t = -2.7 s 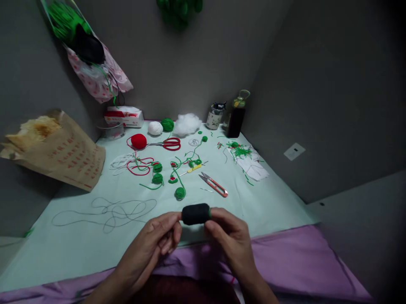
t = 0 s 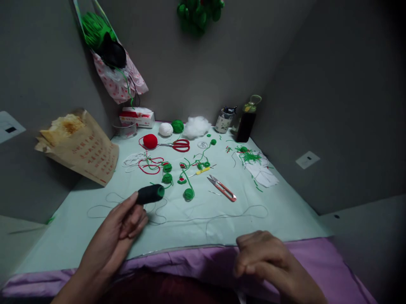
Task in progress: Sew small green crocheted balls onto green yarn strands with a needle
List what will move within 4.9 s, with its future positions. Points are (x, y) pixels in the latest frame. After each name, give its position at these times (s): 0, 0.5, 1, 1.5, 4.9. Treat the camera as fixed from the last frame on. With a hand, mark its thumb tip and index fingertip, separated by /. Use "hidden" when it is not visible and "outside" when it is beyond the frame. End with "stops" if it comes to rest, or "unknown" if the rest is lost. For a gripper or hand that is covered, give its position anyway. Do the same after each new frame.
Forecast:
dark green thread spool: (151, 194) (150, 203) (169, 206) (179, 201) hidden
left hand: (141, 194)/(132, 220) (139, 197)/(129, 226) (162, 202)/(157, 228) (170, 196)/(162, 221) (187, 208)/(185, 208)
right hand: (241, 255)/(234, 271) (271, 201)/(269, 188) (201, 214)/(196, 222) (208, 213)/(199, 209) outside

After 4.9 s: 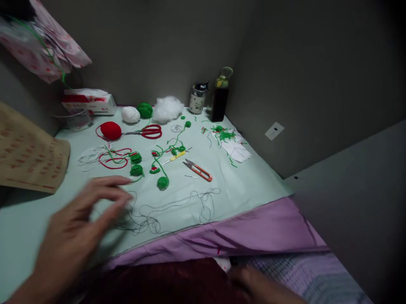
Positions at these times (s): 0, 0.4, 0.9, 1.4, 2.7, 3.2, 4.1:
dark green thread spool: hidden (238, 162) (229, 162) stops
orange thread snips: (199, 171) (199, 171) (195, 165) (241, 154) (240, 173) (256, 169) hidden
length of thin dark thread: (162, 213) (162, 213) (131, 206) (141, 211) (148, 212) (149, 212) (180, 204)
left hand: (148, 201)/(148, 200) (213, 189)/(215, 203) (212, 198)/(205, 202) (208, 209)/(205, 207) (200, 223)/(201, 226) (202, 224)/(202, 228) (164, 213)/(169, 218)
right hand: (234, 280)/(228, 288) (227, 153)/(224, 157) (198, 169)/(196, 164) (243, 148)/(236, 154) (243, 173)/(240, 172) (251, 171)/(253, 165) (232, 176)/(231, 179)

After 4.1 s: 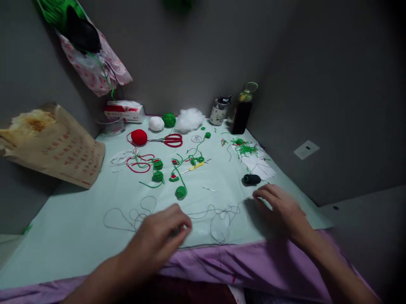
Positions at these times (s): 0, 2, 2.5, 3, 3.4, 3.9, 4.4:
length of thin dark thread: (197, 218) (164, 228) (167, 224) (170, 220) (174, 219) (176, 219) (183, 216)
right hand: (256, 196)/(255, 199) (243, 213)/(239, 217) (240, 212)/(238, 215) (245, 214)/(243, 217) (242, 216)/(241, 219) (230, 203)/(229, 206) (202, 162)/(200, 163)

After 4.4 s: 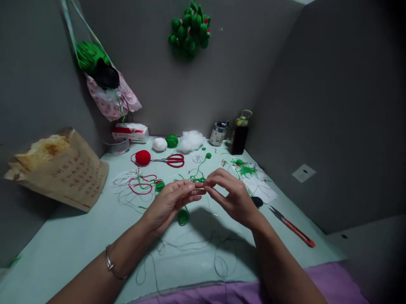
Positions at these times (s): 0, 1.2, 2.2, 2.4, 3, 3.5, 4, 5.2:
length of thin dark thread: (187, 247) (189, 246) (188, 246) (187, 246) (187, 246) (217, 260) (185, 246) (188, 246)
left hand: (197, 183)/(198, 187) (191, 188)/(187, 194) (185, 184)/(182, 188) (173, 173)/(171, 176) (172, 176)/(171, 180) (223, 234)/(224, 240) (177, 175)/(176, 178) (191, 201)/(192, 204)
right hand: (206, 187)/(203, 188) (190, 198)/(187, 200) (198, 191)/(197, 199) (202, 185)/(199, 192) (201, 181)/(197, 185) (187, 191)/(188, 196) (191, 193)/(191, 202) (208, 177)/(203, 183)

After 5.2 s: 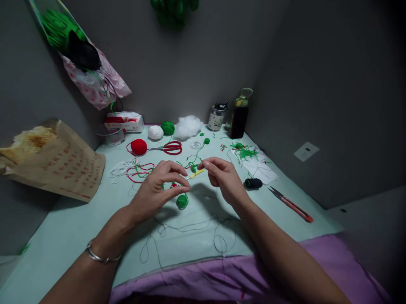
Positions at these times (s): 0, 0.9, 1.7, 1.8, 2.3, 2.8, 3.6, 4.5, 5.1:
sewing needle: (212, 198) (212, 198) (212, 198) (212, 198) (212, 198) (212, 198) (210, 196) (195, 178) (193, 176)
left hand: (188, 186)/(189, 189) (167, 160)/(168, 157) (182, 171)/(179, 188) (181, 171)/(180, 184) (178, 165)/(177, 171) (181, 169)/(180, 169) (158, 156)/(163, 166) (189, 177)/(191, 173) (190, 180)/(200, 174)
right hand: (204, 161)/(200, 167) (194, 173)/(192, 180) (190, 179)/(187, 187) (190, 178)/(187, 186) (195, 176)/(196, 181) (197, 174)/(198, 181) (212, 194)/(212, 197) (195, 182)/(197, 180) (195, 179)/(194, 181)

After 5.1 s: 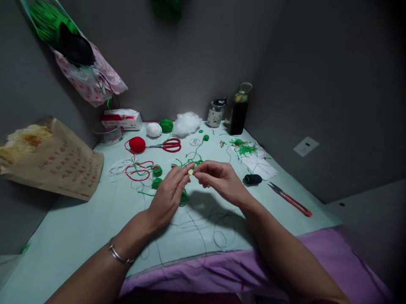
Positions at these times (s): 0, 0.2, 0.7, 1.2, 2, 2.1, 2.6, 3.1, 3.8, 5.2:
sewing needle: (192, 173) (192, 175) (192, 174) (191, 173) (192, 172) (191, 173) (191, 172) (189, 172) (188, 173) (223, 144)
left hand: (189, 177)/(199, 171) (193, 180)/(203, 183) (192, 182)/(200, 166) (190, 181)/(196, 164) (187, 179)/(197, 166) (187, 179)/(197, 165) (187, 179)/(197, 168) (186, 173)/(185, 171) (184, 173)/(182, 175) (142, 150)/(140, 153)
right hand: (194, 175)/(193, 177) (193, 176)/(191, 179) (193, 175)/(191, 179) (192, 174)/(192, 178) (193, 173)/(193, 178) (193, 173)/(194, 178) (192, 173)/(192, 177) (192, 174)/(191, 177) (192, 175)/(189, 179) (225, 146)/(226, 146)

